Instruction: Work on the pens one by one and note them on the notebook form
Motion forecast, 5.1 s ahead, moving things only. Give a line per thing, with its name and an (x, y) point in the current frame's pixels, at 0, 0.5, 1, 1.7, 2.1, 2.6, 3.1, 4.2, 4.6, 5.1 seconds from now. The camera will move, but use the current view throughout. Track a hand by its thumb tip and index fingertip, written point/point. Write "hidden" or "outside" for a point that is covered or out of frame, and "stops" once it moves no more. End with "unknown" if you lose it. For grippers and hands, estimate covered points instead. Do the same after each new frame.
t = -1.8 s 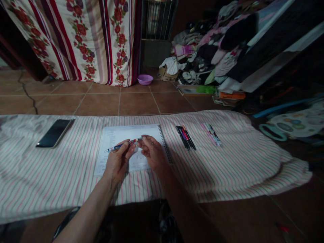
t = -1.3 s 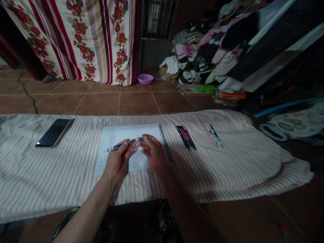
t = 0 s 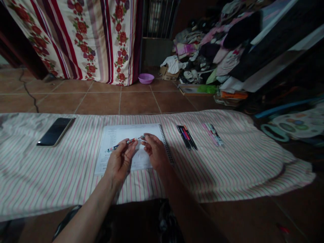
small silver pen tip cone: (142, 137) (143, 137) (143, 136) (144, 136) (143, 136) (144, 136) (144, 135) (159, 141) stops
right hand: (146, 136)/(145, 135) (147, 135)/(145, 135) (148, 135)/(146, 134) (148, 134)/(146, 132) (147, 134)/(145, 132) (146, 135)/(145, 132) (148, 134)/(146, 132) (159, 143)/(155, 139) stops

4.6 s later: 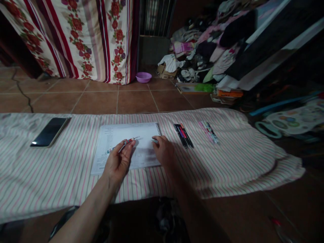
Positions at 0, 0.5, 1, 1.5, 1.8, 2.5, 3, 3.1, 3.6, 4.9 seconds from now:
small silver pen tip cone: (155, 141) (155, 142) hidden hidden hidden hidden (160, 139) (160, 139) (160, 135) hidden
right hand: (154, 142)/(152, 138) (155, 141)/(154, 137) (142, 142)/(141, 135) (142, 141)/(139, 138) (143, 141)/(140, 139) (146, 139)/(145, 138) (156, 136)/(155, 135) (155, 137)/(154, 136) (159, 135)/(157, 134) (140, 140)/(138, 140)

